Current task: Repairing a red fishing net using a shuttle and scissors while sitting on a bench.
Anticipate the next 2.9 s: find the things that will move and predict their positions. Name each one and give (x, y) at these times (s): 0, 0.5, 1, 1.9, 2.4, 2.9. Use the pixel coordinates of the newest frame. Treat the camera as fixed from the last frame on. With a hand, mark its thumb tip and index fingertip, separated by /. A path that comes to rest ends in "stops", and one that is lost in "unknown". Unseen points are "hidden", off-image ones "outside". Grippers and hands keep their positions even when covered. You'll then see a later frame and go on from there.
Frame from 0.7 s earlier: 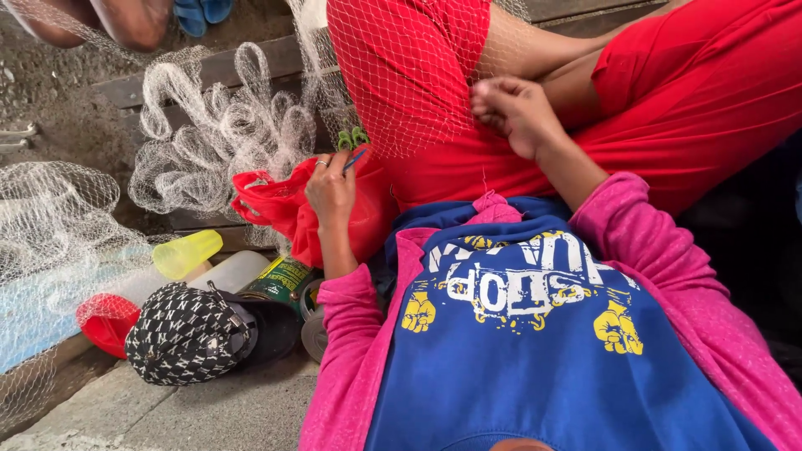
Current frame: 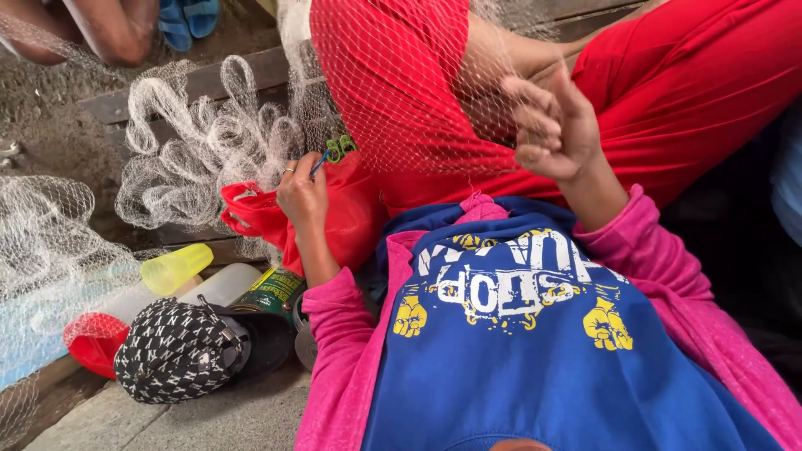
white fishing net: (420, 100) (481, 80) (483, 78) (477, 93) (474, 81) (429, 96)
small blue cutting tool: (318, 164) (323, 159) (314, 153) (329, 176) (379, 154) (320, 177)
left hand: (315, 164)/(318, 155) (324, 159)/(323, 149) (309, 156)/(307, 144) (366, 163)/(375, 151) (388, 131)/(393, 143) (329, 159)/(335, 161)
right hand: (562, 71)/(506, 86) (697, 68)/(642, 98) (672, 73)/(651, 50) (610, 76)/(588, 68) (606, 84)/(589, 80) (552, 89)/(541, 81)

